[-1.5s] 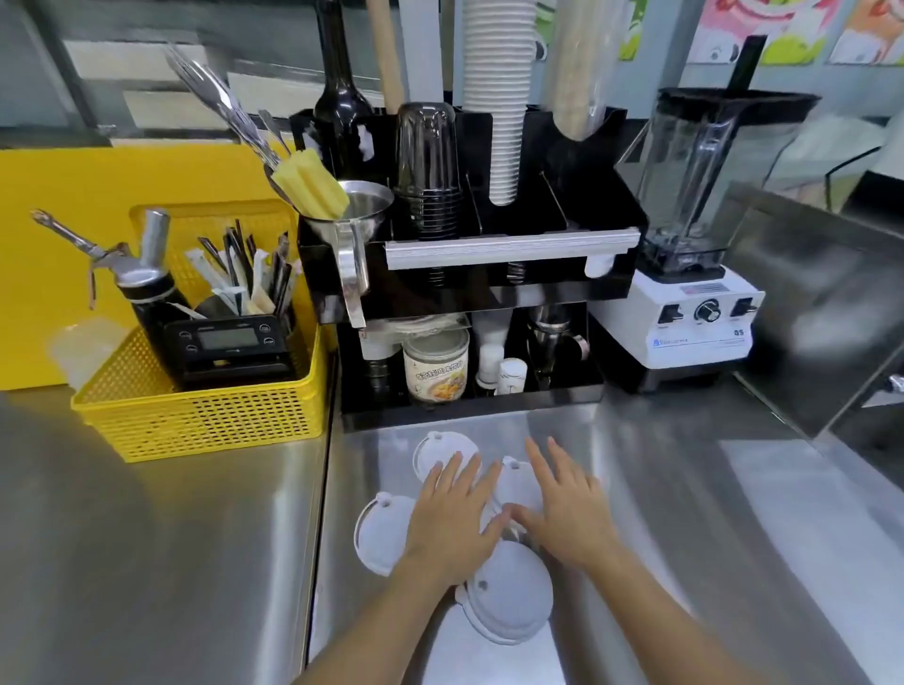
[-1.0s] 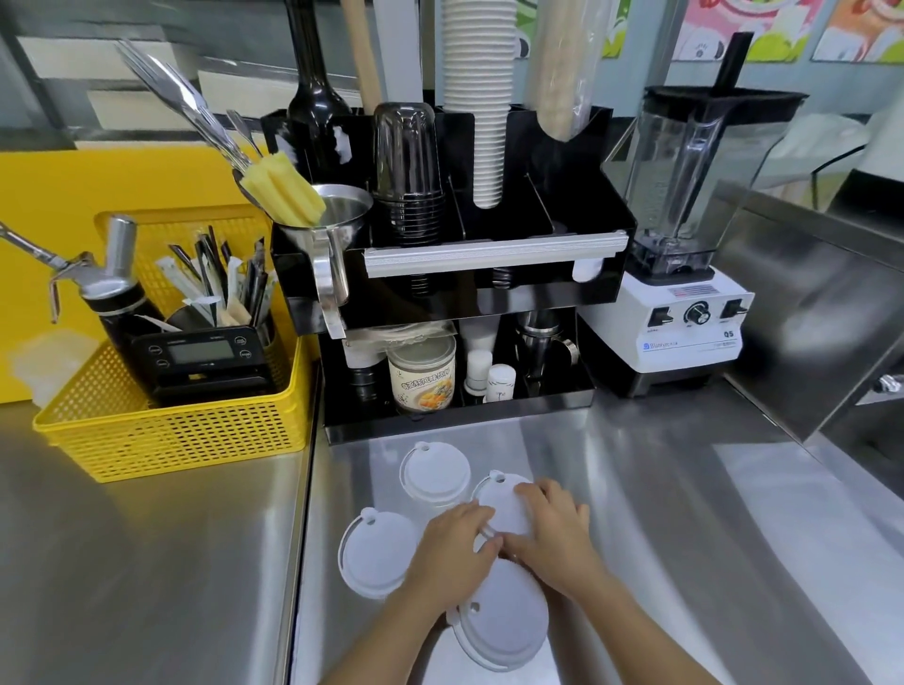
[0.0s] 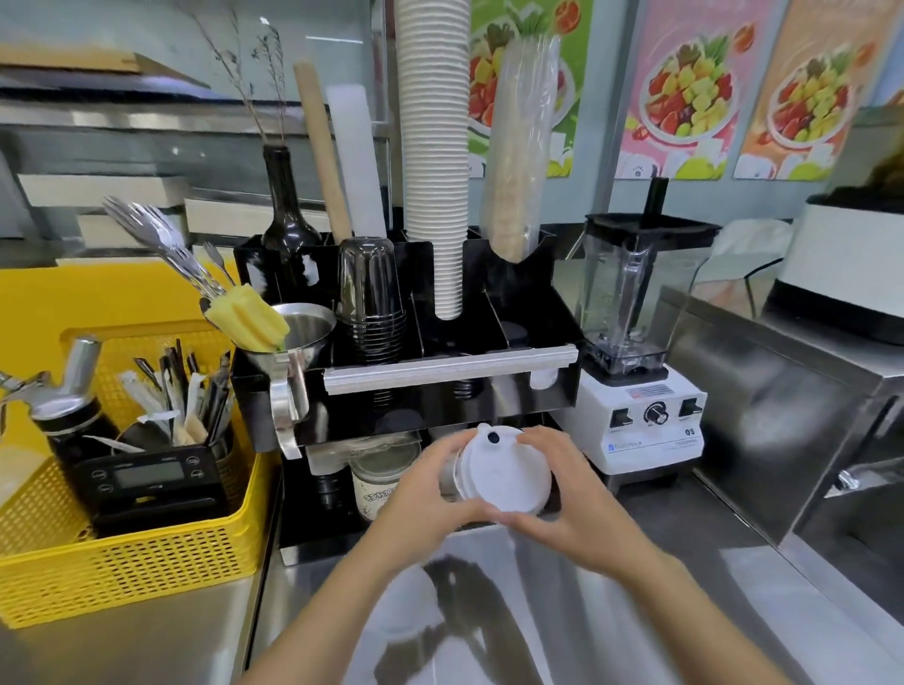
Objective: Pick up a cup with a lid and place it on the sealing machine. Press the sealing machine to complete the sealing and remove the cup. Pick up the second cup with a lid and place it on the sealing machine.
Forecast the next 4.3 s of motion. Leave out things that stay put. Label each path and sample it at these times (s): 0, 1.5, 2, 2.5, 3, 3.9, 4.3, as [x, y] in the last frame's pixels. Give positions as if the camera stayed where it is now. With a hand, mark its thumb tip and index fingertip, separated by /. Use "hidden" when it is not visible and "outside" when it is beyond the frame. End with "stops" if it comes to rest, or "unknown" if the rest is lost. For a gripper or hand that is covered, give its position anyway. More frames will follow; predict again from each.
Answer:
stack of white cup lids: [501, 470] [525, 346] [526, 350] [526, 351] [530, 349] hidden hidden
left hand: [507, 508]/[488, 427] [525, 338]/[498, 345] [521, 333]/[513, 346] [520, 335]/[506, 351] [524, 329]/[521, 329] [482, 653]/[447, 595] outside
right hand: [491, 511]/[504, 436] [540, 354]/[515, 341] [540, 355]/[532, 352] [546, 346]/[547, 343] [547, 349]/[516, 333] outside/[474, 615] outside

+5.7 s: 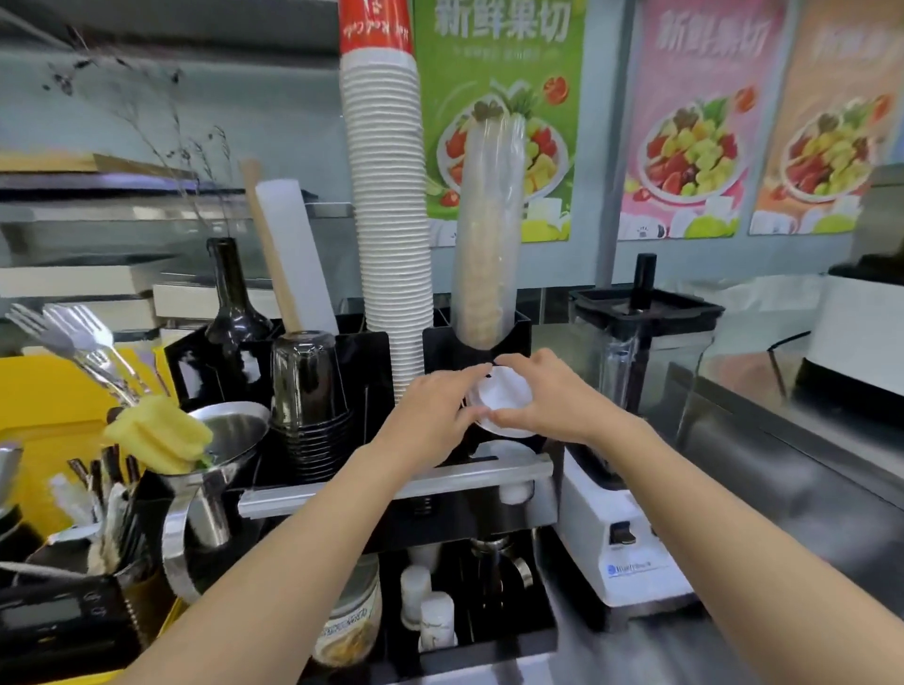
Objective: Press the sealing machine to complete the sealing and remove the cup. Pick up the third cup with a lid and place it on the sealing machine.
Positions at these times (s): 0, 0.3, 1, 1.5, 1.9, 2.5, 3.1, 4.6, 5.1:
stack of white cup lids: [503, 400] [494, 424] [500, 447] [502, 447] [502, 447] [502, 447] [502, 447] hidden hidden
stack of white cup lids: outside outside outside outside outside outside outside [505, 429] [500, 443]
left hand: [490, 402]/[491, 357] [485, 416]/[490, 389] [484, 433]/[488, 444] [489, 426]/[486, 395] [378, 538]/[371, 473] outside outside [487, 433]/[491, 417] [482, 432]/[468, 456]
right hand: [483, 413]/[489, 358] [481, 432]/[478, 395] [507, 448]/[493, 446] [489, 430]/[492, 397] [404, 557]/[419, 487] outside outside/[341, 682] [498, 448]/[489, 409] [501, 460]/[481, 433]

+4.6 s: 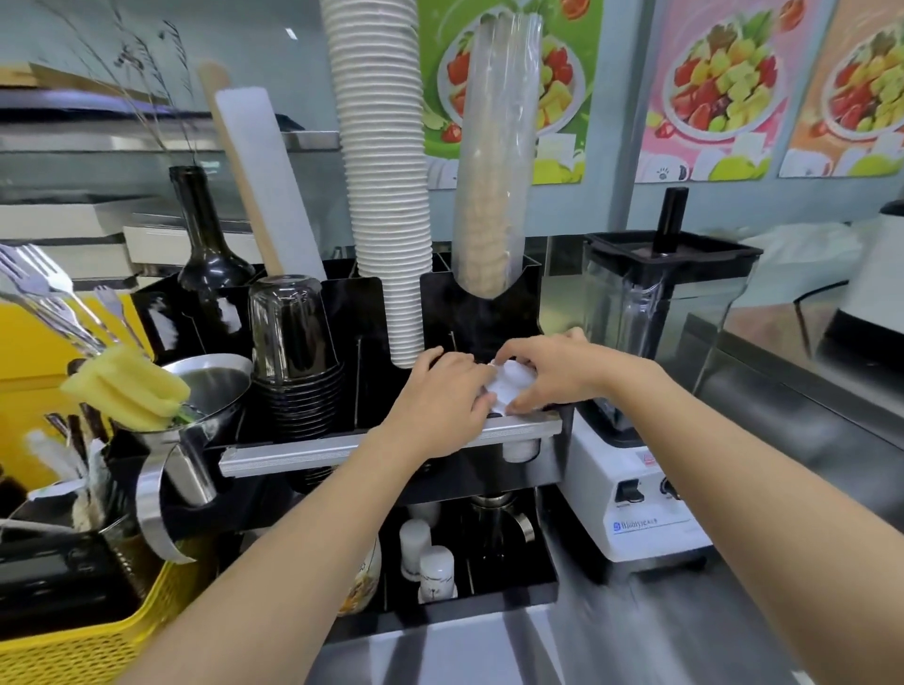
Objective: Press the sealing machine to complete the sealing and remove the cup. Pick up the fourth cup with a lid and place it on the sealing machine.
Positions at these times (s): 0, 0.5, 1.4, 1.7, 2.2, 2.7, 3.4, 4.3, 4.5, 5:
stack of white cup lids: [510, 384] [504, 399] [505, 408] [505, 408] [505, 408] [505, 408] hidden hidden hidden hidden
stack of white cup lids: outside outside outside outside outside outside [503, 437] [511, 384] [510, 392] [512, 397]
left hand: [490, 389]/[495, 371] [485, 387]/[469, 412] [446, 459]/[436, 411] [283, 678]/[282, 599] outside outside [494, 454]/[484, 390] [515, 397]/[495, 372] [506, 394]/[490, 399] [495, 386]/[483, 402]
right hand: [502, 404]/[492, 362] [505, 416]/[484, 388] [467, 435]/[475, 353] outside/[315, 569] outside outside [495, 473]/[490, 404] [514, 407]/[504, 373] [520, 411]/[496, 368] [520, 414]/[487, 377]

